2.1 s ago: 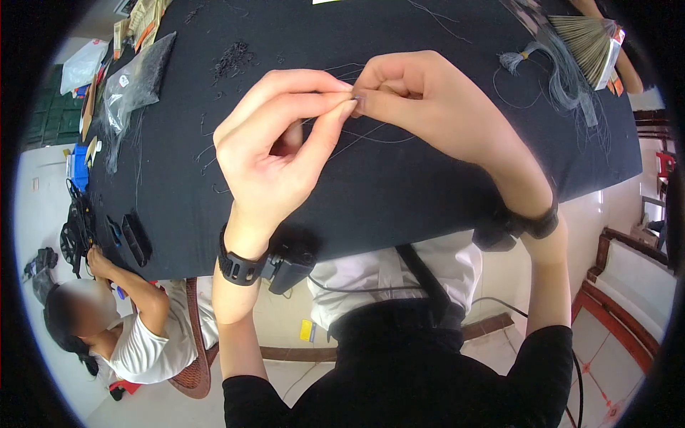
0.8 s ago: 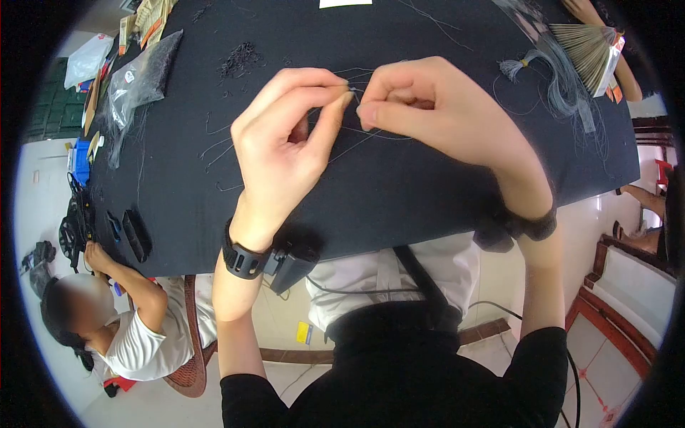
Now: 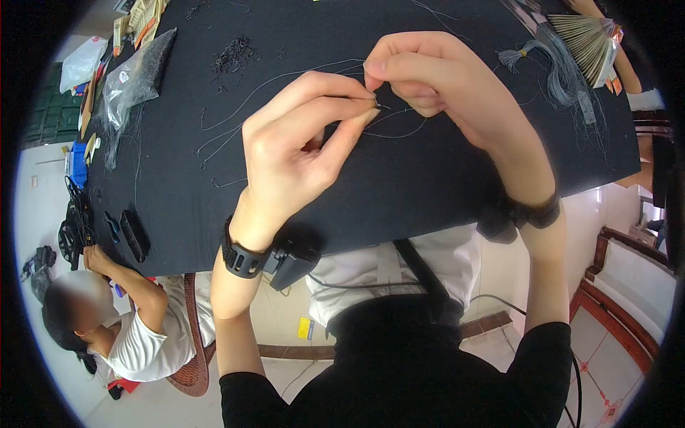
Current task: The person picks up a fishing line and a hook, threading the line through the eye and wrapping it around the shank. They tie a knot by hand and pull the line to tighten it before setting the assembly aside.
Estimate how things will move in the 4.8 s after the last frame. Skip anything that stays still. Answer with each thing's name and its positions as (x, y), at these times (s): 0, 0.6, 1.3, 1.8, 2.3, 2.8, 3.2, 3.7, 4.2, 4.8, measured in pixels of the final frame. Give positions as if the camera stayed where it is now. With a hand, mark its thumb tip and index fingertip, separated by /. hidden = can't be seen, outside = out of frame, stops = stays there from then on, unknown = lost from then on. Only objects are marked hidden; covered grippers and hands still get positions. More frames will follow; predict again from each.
small black fishing hook: (377, 106) (351, 83) (381, 106) (366, 93) (375, 102) (384, 110) (382, 109) (367, 95) hidden hidden
thin gray fishing line: (396, 137) (385, 122) (398, 137) (394, 139) (395, 131) (399, 134) (400, 133) (390, 139) (393, 119) (397, 134)
left hand: (364, 112)/(367, 104) (341, 93)/(344, 86) (365, 113)/(369, 106) (352, 103)/(355, 93) (356, 106)/(360, 99) (366, 114)/(368, 109) (366, 114)/(370, 107) (349, 102)/(352, 93) (352, 104)/(356, 96) (365, 114)/(368, 107)
right hand: (381, 72)/(373, 95) (368, 100)/(366, 106) (374, 74)/(371, 95) (364, 93)/(360, 103) (368, 108)/(373, 115) (374, 91)/(377, 111) (379, 74)/(375, 96) (363, 94)/(358, 106) (373, 91)/(375, 105) (369, 98)/(371, 113)

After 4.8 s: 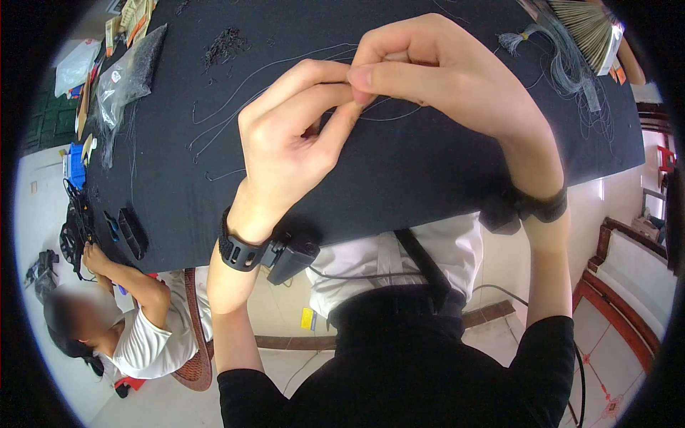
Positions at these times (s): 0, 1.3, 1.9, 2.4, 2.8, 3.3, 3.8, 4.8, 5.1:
small black fishing hook: hidden (373, 86) (379, 91) (384, 96) (368, 82) (375, 89) (384, 98) (373, 88) (384, 97)
thin gray fishing line: (392, 119) (374, 66) (393, 116) (404, 116) (391, 93) (389, 126) (407, 129) (392, 110) (407, 111)
right hand: (358, 81)/(363, 97) (381, 35)/(378, 63) (362, 86)/(380, 104) (365, 70)/(366, 88) (383, 70)/(398, 82) (358, 81)/(378, 98) (360, 64)/(369, 86) (387, 92)/(399, 102) (377, 70)/(393, 87)

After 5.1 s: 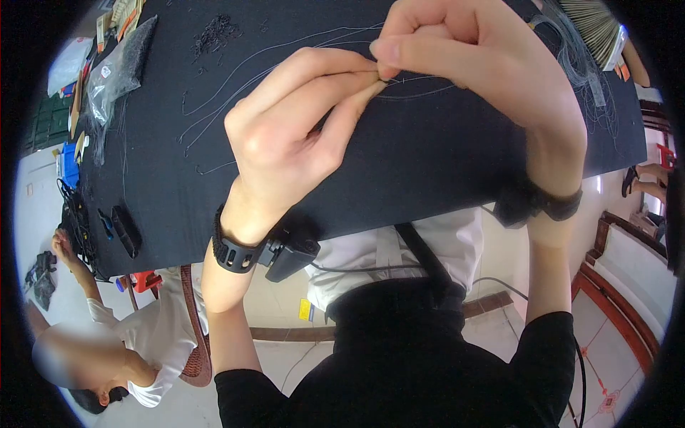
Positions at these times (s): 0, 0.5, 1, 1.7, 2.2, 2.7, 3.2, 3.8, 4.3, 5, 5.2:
small black fishing hook: (387, 81) (372, 69) (375, 74) (378, 72) (381, 74) (383, 76) (384, 78) (388, 78) (391, 78) (394, 93) (393, 91)
thin gray fishing line: (413, 96) (387, 56) (385, 61) (386, 86) (392, 67) (405, 108) (407, 121) (415, 123) (402, 78) (386, 106) (385, 112)
left hand: (363, 85)/(367, 76) (351, 76)/(357, 69) (354, 81)/(358, 71) (357, 86)/(363, 73) (361, 84)/(363, 72) (360, 86)/(365, 77) (365, 88)/(367, 75) (368, 90)/(368, 81) (369, 86)/(369, 73) (352, 121)/(365, 91) (359, 115)/(364, 86)
right hand: (381, 51)/(398, 70) (402, 39)/(420, 58) (400, 49)/(415, 67) (399, 79)/(407, 82) (403, 52)/(419, 68) (378, 69)/(394, 89) (373, 36)/(375, 71) (384, 60)/(391, 89) (428, 79)/(423, 85) (392, 142)/(389, 127) (396, 153)/(392, 137)

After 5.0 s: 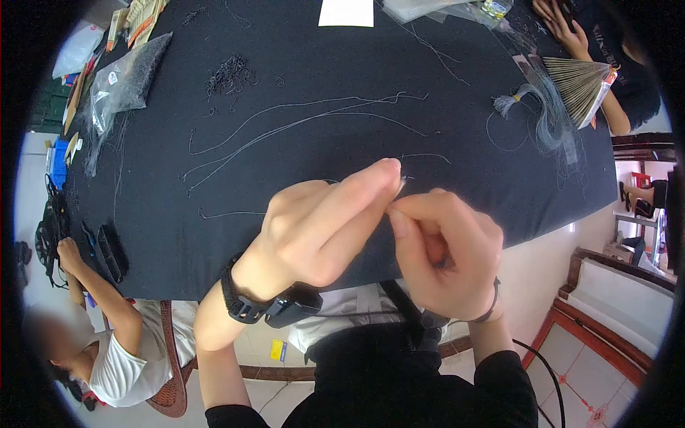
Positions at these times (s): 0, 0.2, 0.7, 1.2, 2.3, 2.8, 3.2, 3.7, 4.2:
small black fishing hook: (402, 180) (403, 180) (408, 187) (406, 185) (410, 193) (407, 189) (373, 146) (347, 122) (371, 137)
thin gray fishing line: (397, 194) (396, 199) (395, 206) (409, 203) (412, 180) (400, 167) (370, 167) (370, 138) (373, 194)
left hand: (364, 198)/(380, 178) (372, 196)/(382, 175) (372, 205)/(380, 187) (376, 192)/(390, 181) (387, 199)/(398, 191) (388, 194)/(392, 183) (357, 156)/(357, 145) (330, 134)/(332, 120) (355, 147)/(359, 135)
right hand: (399, 224)/(402, 217) (402, 233)/(403, 225) (394, 244)/(395, 231) (436, 203)/(433, 200) (431, 150)/(421, 167) (401, 143)/(388, 153) (380, 185)/(386, 185) (411, 176)/(396, 160) (392, 139)/(370, 142)

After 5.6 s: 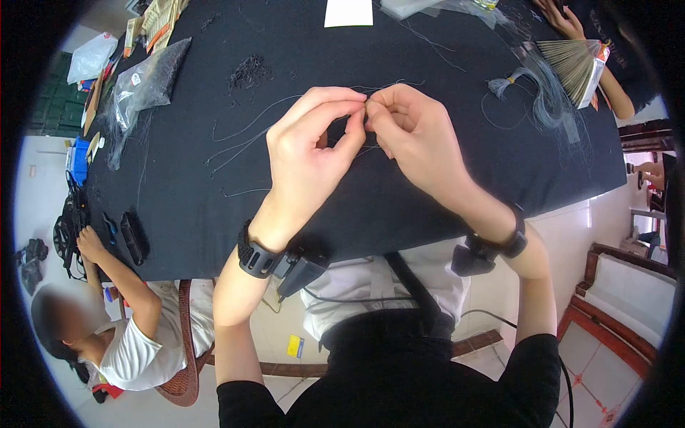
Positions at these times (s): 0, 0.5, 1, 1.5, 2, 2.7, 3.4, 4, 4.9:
thin gray fishing line: (370, 148) (346, 143) (362, 139) (387, 53) (387, 50) (425, 58) (446, 54) (436, 64) (406, 111)
left hand: (356, 114)/(364, 100) (330, 90)/(335, 83) (336, 98)/(347, 92) (322, 93)/(339, 88) (323, 87)/(342, 87) (333, 97)/(350, 98) (330, 96)/(346, 94) (339, 106)/(346, 103) (359, 138)/(349, 126)
right hand: (370, 110)/(368, 114) (383, 90)/(369, 88) (355, 94)/(366, 90) (432, 15)/(435, 25) outside (524, 2)/(520, 16) (574, 20)/(574, 26) (562, 23)/(554, 16) (381, 127)/(378, 118)

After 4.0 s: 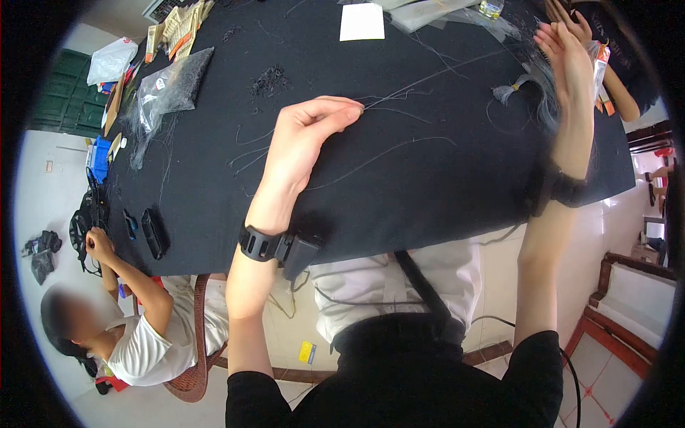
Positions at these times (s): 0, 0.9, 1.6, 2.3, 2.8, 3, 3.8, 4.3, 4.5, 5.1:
small black fishing hook: hidden (371, 128) (371, 128) (366, 131) (372, 139) (373, 141) (356, 117) (355, 120) stops
thin gray fishing line: (439, 73) (410, 115) (380, 125) (391, 117) (379, 134) (378, 138) (369, 123) (367, 126) stops
left hand: (352, 112)/(359, 110) (369, 139)/(360, 127) (364, 139)/(353, 124) (353, 134)/(340, 124) (360, 149)/(357, 137) (360, 152)/(353, 139) (356, 132)/(350, 122) (348, 129)/(348, 124) (345, 130)/(344, 125) (344, 131)/(343, 130)
right hand: (559, 25)/(551, 20) (388, 129)/(386, 122) (394, 125)/(393, 128) (428, 63)/(429, 97) (389, 124)/(386, 137) (388, 139)/(384, 139) (385, 130)/(377, 117) (381, 132)/(375, 121) stops

